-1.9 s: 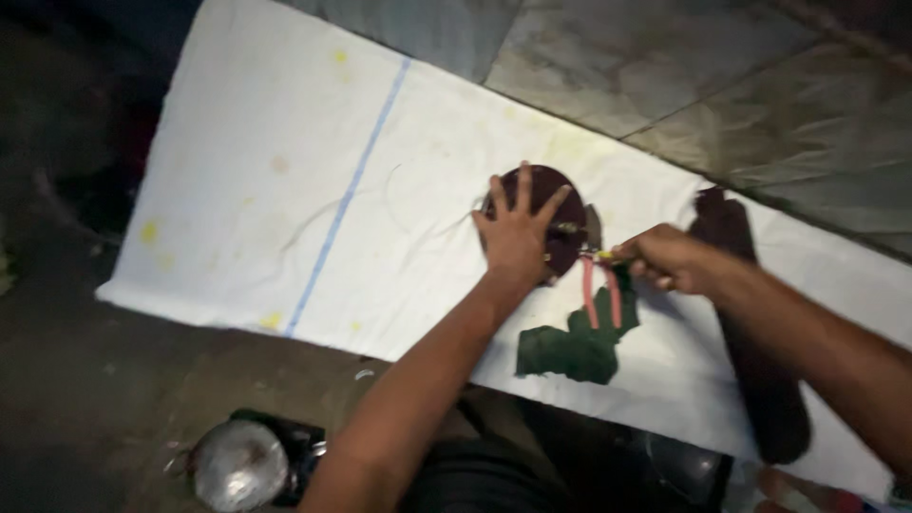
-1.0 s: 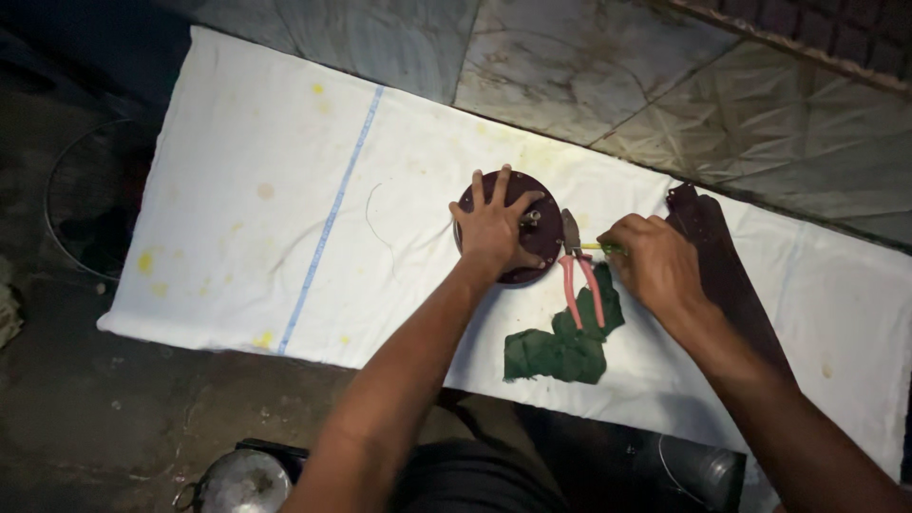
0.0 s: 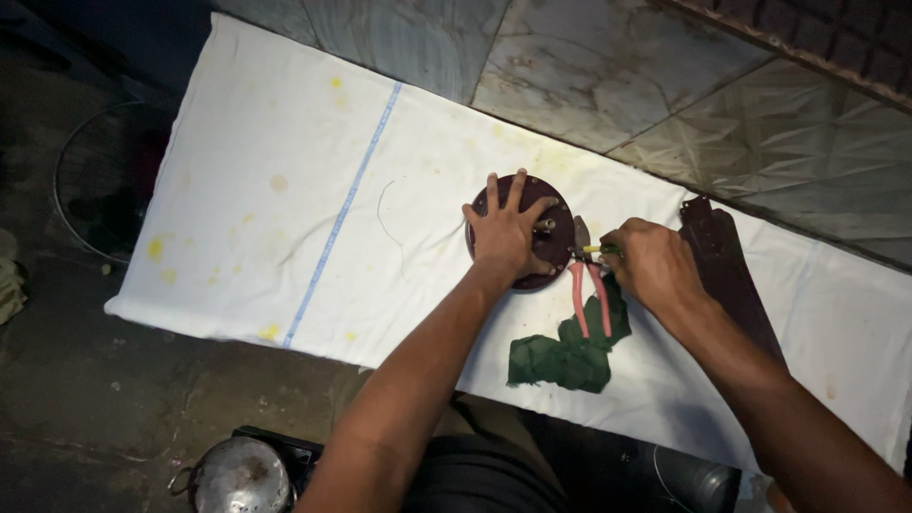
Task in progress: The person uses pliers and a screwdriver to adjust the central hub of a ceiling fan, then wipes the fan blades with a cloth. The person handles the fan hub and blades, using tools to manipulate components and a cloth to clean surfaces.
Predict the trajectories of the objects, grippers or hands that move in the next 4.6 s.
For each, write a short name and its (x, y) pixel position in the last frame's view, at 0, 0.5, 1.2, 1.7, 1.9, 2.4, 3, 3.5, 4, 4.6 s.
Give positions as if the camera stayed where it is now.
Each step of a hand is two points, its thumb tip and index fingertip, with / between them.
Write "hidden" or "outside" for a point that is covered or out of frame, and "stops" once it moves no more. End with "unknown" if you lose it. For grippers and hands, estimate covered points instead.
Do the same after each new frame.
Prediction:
round maroon ceiling fan hub: (520, 232) (520, 230) (518, 227) (521, 222) (520, 223) (528, 224) (527, 226) (520, 232) (523, 208) (560, 206)
green and yellow screwdriver: (601, 249) (598, 250) (595, 253) (591, 252) (595, 253) (648, 272) (657, 273) stops
left hand: (547, 277)/(554, 202) (549, 273)/(555, 201) (545, 269)/(555, 200) (550, 266)/(556, 199) (547, 267)/(556, 197) (535, 281)/(547, 181) (495, 219)/(463, 204) (510, 225)/(470, 212) (512, 233)/(477, 184) (552, 233)/(540, 183)
right hand: (606, 258)/(607, 243) (596, 254)/(611, 250) (587, 255)/(606, 261) (593, 263)/(587, 256) (594, 254)/(586, 248) (647, 286)/(652, 263) (598, 260)/(610, 242) (564, 233)/(579, 210) (562, 234)/(574, 212) (568, 286)/(605, 270)

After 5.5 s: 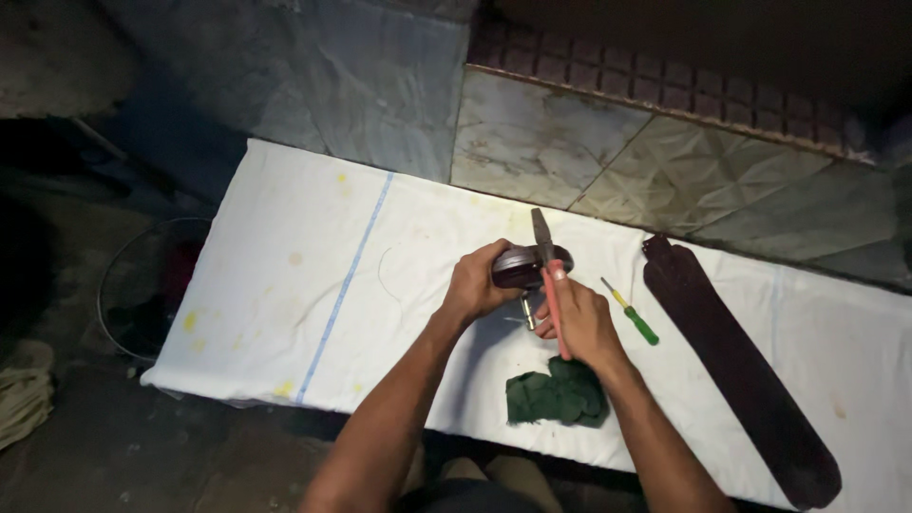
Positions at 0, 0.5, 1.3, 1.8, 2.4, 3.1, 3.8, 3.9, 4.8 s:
pink-handled pliers: (550, 275) (552, 275) (575, 278) (573, 281) (566, 280) (565, 283) (586, 288) (580, 286) (569, 277)
right hand: (562, 269)/(542, 295) (566, 264)/(540, 288) (590, 271)/(562, 293) (584, 277)/(558, 297) (573, 276)/(553, 299) (572, 269)/(552, 300) (594, 280)/(572, 303) (587, 280)/(567, 302) (574, 278)/(557, 296)

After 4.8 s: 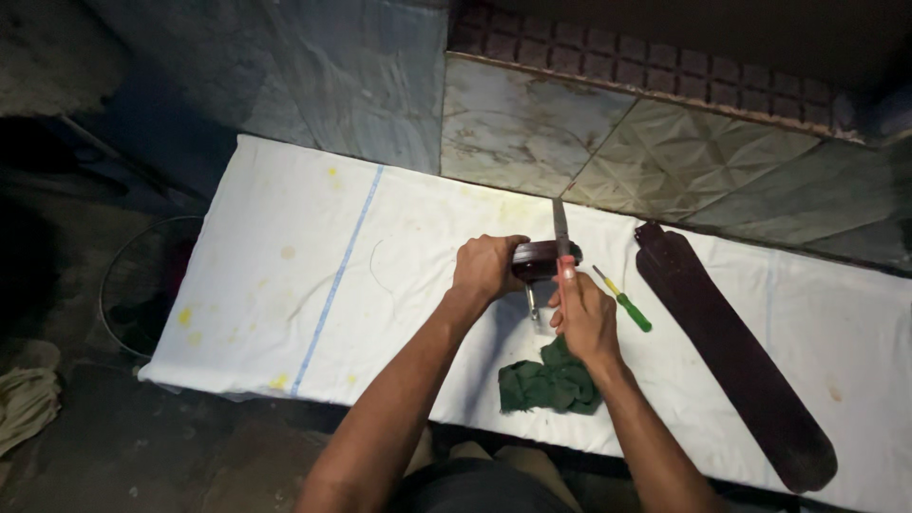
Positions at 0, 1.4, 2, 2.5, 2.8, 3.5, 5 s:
left hand: (523, 284)/(527, 242) (506, 287)/(509, 245) (506, 285)/(507, 245) (511, 283)/(507, 244) (512, 277)/(501, 256) (520, 283)/(511, 241) (517, 284)/(512, 248)

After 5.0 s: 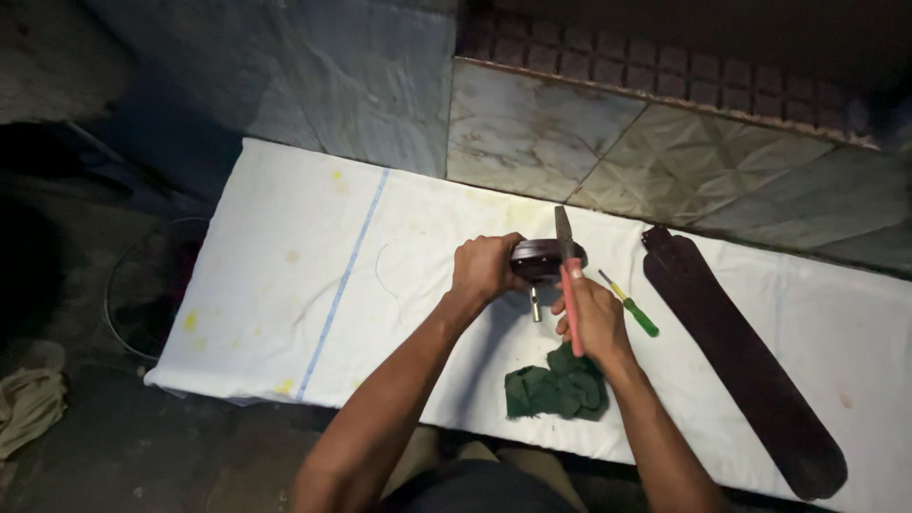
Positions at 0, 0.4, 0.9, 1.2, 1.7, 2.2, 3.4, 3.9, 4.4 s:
pink-handled pliers: (570, 274) (562, 267) (558, 268) (561, 269) (558, 270) stops
right hand: (577, 268)/(557, 289) (566, 262)/(547, 285) (568, 261)/(546, 285) (569, 261)/(545, 288) (568, 263)/(548, 289) (562, 263)/(546, 290) stops

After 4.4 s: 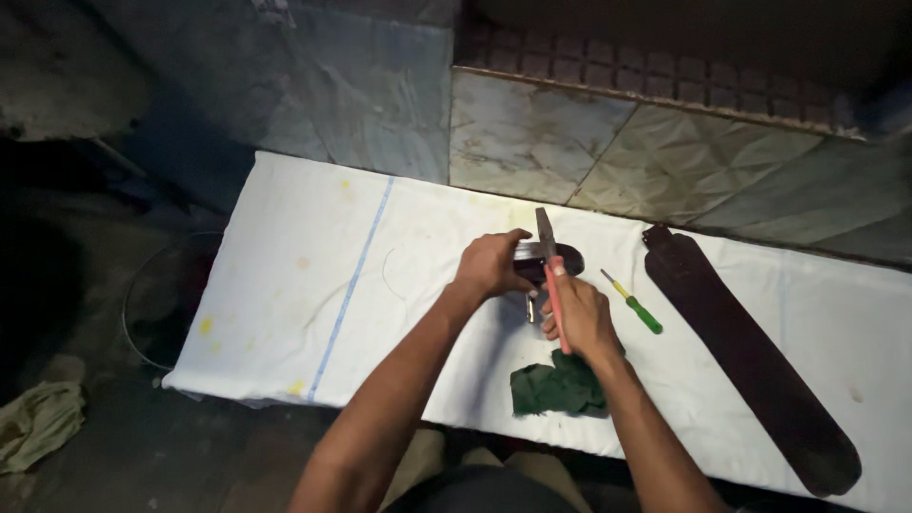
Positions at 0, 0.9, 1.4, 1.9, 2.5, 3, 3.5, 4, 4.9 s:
round maroon ceiling fan hub: (539, 264) (532, 252) (493, 275) stops
pink-handled pliers: (553, 272) (555, 271) (553, 283) (547, 275) (513, 256) (507, 265) (504, 262) (506, 267) (502, 271)
left hand: (530, 295)/(526, 238) (526, 279)/(513, 242) (488, 267)/(476, 278) (492, 275)/(449, 279) (501, 276)/(492, 259) (499, 277)/(490, 261) (499, 277)/(494, 258) (499, 278)/(482, 249) (497, 280)/(484, 257)
right hand: (557, 265)/(543, 290) (568, 268)/(544, 292) (542, 307)/(570, 302) (531, 305)/(553, 296) (510, 284)/(523, 286) (503, 291)/(512, 303) (503, 288)/(505, 292) (504, 293)/(509, 302) (499, 297)/(502, 301)

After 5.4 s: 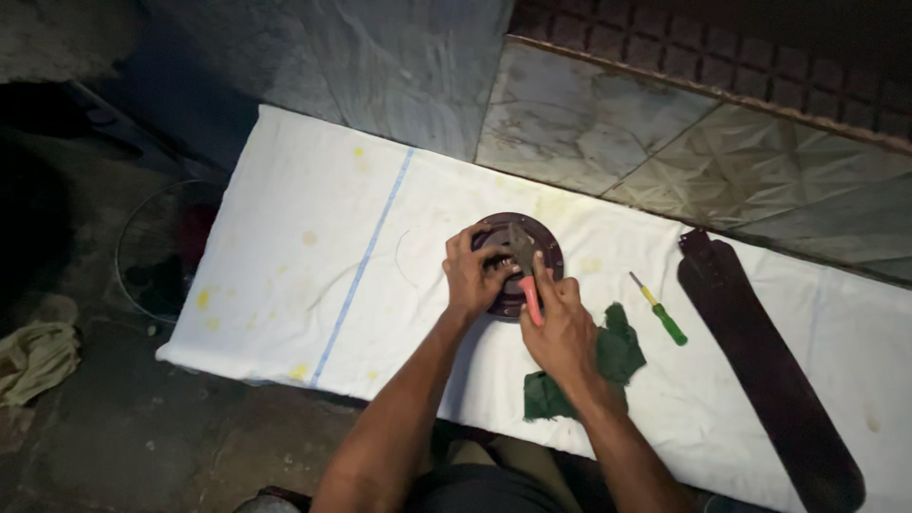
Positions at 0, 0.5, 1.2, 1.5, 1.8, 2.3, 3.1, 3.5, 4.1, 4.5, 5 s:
round maroon ceiling fan hub: (513, 266) (514, 265) (512, 264) (508, 266) (511, 266) (513, 268) (518, 267) (534, 273) (505, 267) (419, 264) (414, 264)
pink-handled pliers: (532, 279) (539, 279) (530, 272) (551, 278) (591, 296) (582, 310) stops
left hand: (517, 271)/(509, 253) (519, 270)/(498, 233) (516, 269)/(509, 249) (515, 273)/(506, 234) (517, 272)/(501, 235) (519, 274)/(501, 238) (521, 274)/(504, 237) (542, 272)/(507, 229) (495, 227)/(493, 262) (430, 222)/(434, 245) (419, 223)/(409, 257)
right hand: (526, 310)/(541, 252) (532, 312)/(540, 254) (525, 306)/(533, 247) (539, 305)/(568, 259) (572, 317)/(605, 284) (563, 253)/(570, 245) (604, 269)/(602, 256) (695, 321)/(730, 297) (591, 298)/(599, 280) (462, 274)/(474, 252) (444, 237)/(438, 218)

